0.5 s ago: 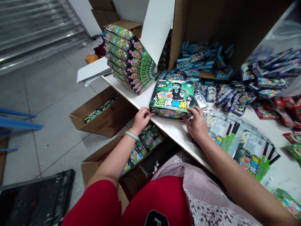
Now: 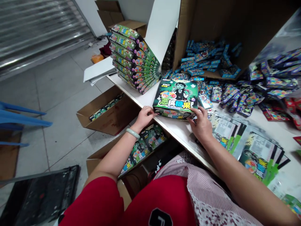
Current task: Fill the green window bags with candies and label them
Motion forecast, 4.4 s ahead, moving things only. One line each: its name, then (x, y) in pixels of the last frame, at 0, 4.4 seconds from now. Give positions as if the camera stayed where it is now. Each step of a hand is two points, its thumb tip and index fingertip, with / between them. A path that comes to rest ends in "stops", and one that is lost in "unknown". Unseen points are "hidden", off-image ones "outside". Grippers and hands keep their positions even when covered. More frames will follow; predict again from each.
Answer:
closed green candy display box: (176, 98) (200, 84)
left hand: (156, 113)/(152, 116) (200, 93)/(195, 76)
right hand: (190, 118)/(190, 109) outside

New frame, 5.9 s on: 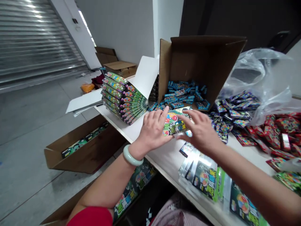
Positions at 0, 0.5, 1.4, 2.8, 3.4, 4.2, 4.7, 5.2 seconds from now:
closed green candy display box: (175, 123) (180, 131) (102, 189) (117, 186) stops
bunch of blue candy packs: hidden hidden (166, 115) (166, 115) (165, 108) (166, 109) (166, 112) (171, 115)
left hand: (174, 135)/(169, 108) (178, 149)/(174, 123) (87, 200)/(90, 195) unknown
right hand: (175, 136)/(177, 119) (202, 120)/(191, 123) (136, 180)/(133, 158) (158, 133)/(156, 125) (171, 121)/(169, 120) (169, 119)/(170, 110) (169, 126)/(171, 109) (172, 120)/(172, 107)

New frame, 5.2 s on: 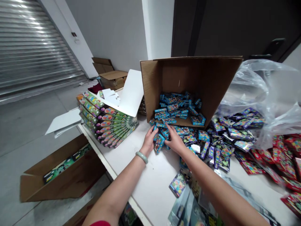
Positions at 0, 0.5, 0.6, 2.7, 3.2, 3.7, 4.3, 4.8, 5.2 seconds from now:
open display box with white interior: (126, 102) (126, 102) (126, 102) (151, 141) (152, 138) stops
bunch of blue candy packs: (161, 137) (212, 146) (212, 147) (210, 146) stops
green window bag: hidden (205, 222) (205, 222) (205, 222) (205, 222) (205, 222) (217, 221) outside (230, 224)
left hand: (159, 129)/(158, 125) (212, 133)/(217, 130) (214, 131)/(216, 127) (151, 202)/(150, 209) (162, 191)/(161, 191) outside/(213, 214) (218, 216)/(215, 197) outside/(242, 217) (247, 225)/(238, 209)
right hand: (164, 142)/(164, 125) (216, 135)/(220, 127) (233, 131)/(242, 126) (166, 132)/(166, 131) unknown

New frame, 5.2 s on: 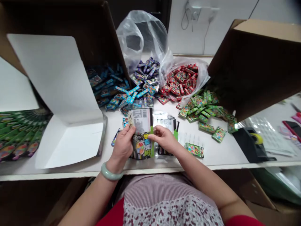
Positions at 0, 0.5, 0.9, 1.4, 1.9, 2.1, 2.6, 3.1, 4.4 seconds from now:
green window bag: (142, 134) (148, 148) (152, 156) (145, 163) (144, 169) (143, 167) (149, 161) (152, 158) (149, 163)
small label sticker: hidden hidden hidden hidden hidden hidden hidden (200, 137) (145, 131)
left hand: (137, 125)/(140, 123) (141, 133)/(139, 123) (140, 134)/(141, 128) (132, 139)/(133, 132) (135, 138)/(134, 139) (134, 144)/(134, 145) (140, 139)/(141, 138) (144, 134)/(142, 132) (147, 139)/(147, 131)
right hand: (145, 138)/(148, 136) (154, 147)/(155, 144) (160, 136)/(159, 125) (150, 135)/(150, 131) (145, 135)/(148, 136) (149, 142)/(148, 141) (164, 138)/(161, 131) (201, 137)/(200, 137) (145, 136)/(146, 136)

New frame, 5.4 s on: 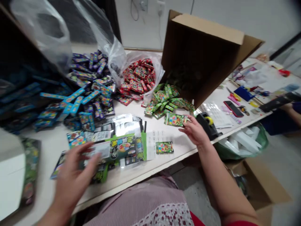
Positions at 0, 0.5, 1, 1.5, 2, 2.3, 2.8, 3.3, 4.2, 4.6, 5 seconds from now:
green window bag: (96, 160) (89, 161) (120, 149) (114, 156) (101, 151) (97, 153) (90, 150) (84, 149) (91, 157) (96, 162) (83, 161)
green candy pack: (177, 120) (122, 156) (142, 131) (134, 151) (118, 141) hidden hidden hidden hidden hidden hidden
red candy pack: hidden (123, 101) (123, 101) (123, 101) (123, 101) (123, 101) (124, 106) (124, 109) (122, 136) (117, 149) hidden
left hand: (111, 155)/(106, 144) (122, 154)/(124, 148) (117, 162)/(116, 136) (113, 172)/(109, 142) (105, 167)/(93, 141) (100, 166)/(88, 141) (94, 164)/(79, 139) (89, 162)/(72, 138) (95, 173)/(80, 145) (99, 180)/(89, 148) (96, 174)/(79, 146)
right hand: (181, 124)/(183, 119) (131, 168)/(117, 143) (145, 140)/(141, 124) (142, 156)/(127, 143) (118, 142)/(113, 131) (107, 145)/(102, 139) (124, 110)/(123, 108) (126, 99)/(125, 103) (127, 147)/(114, 130) (126, 156)/(103, 144) (103, 152)/(93, 142)

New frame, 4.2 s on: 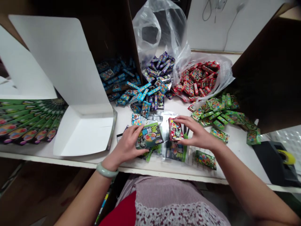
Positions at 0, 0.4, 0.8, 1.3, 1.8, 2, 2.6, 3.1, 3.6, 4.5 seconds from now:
green window bag: (149, 136) (153, 142) (148, 137) (139, 133) (144, 130) (144, 129) (150, 135) (137, 135) (132, 136) (140, 134)
red candy pack: (175, 129) (171, 139) hidden hidden hidden hidden hidden hidden hidden hidden
purple candy pack: (161, 102) (161, 102) (161, 102) (162, 104) (169, 103) (167, 115) (164, 130) hidden hidden hidden
blue candy pack: (145, 109) (145, 109) (145, 109) (145, 109) (145, 109) (145, 109) (145, 109) (145, 109) (145, 107) (173, 122)
left hand: (147, 149)/(145, 124) (150, 156)/(150, 129) (148, 150)/(144, 125) (139, 145)/(134, 123) (144, 142)/(138, 119) (145, 143)/(139, 119) (149, 152)/(147, 124) (143, 148)/(136, 124) (136, 150)/(125, 127) (144, 147)/(136, 124)
right hand: (177, 141)/(171, 122) (175, 148)/(162, 131) (162, 137)/(156, 126) (163, 108)/(162, 106) (170, 108)/(169, 100) (171, 121)/(165, 108) (167, 143)/(157, 126) (149, 134)/(141, 127) (144, 111)/(149, 105) (175, 121)/(175, 110)

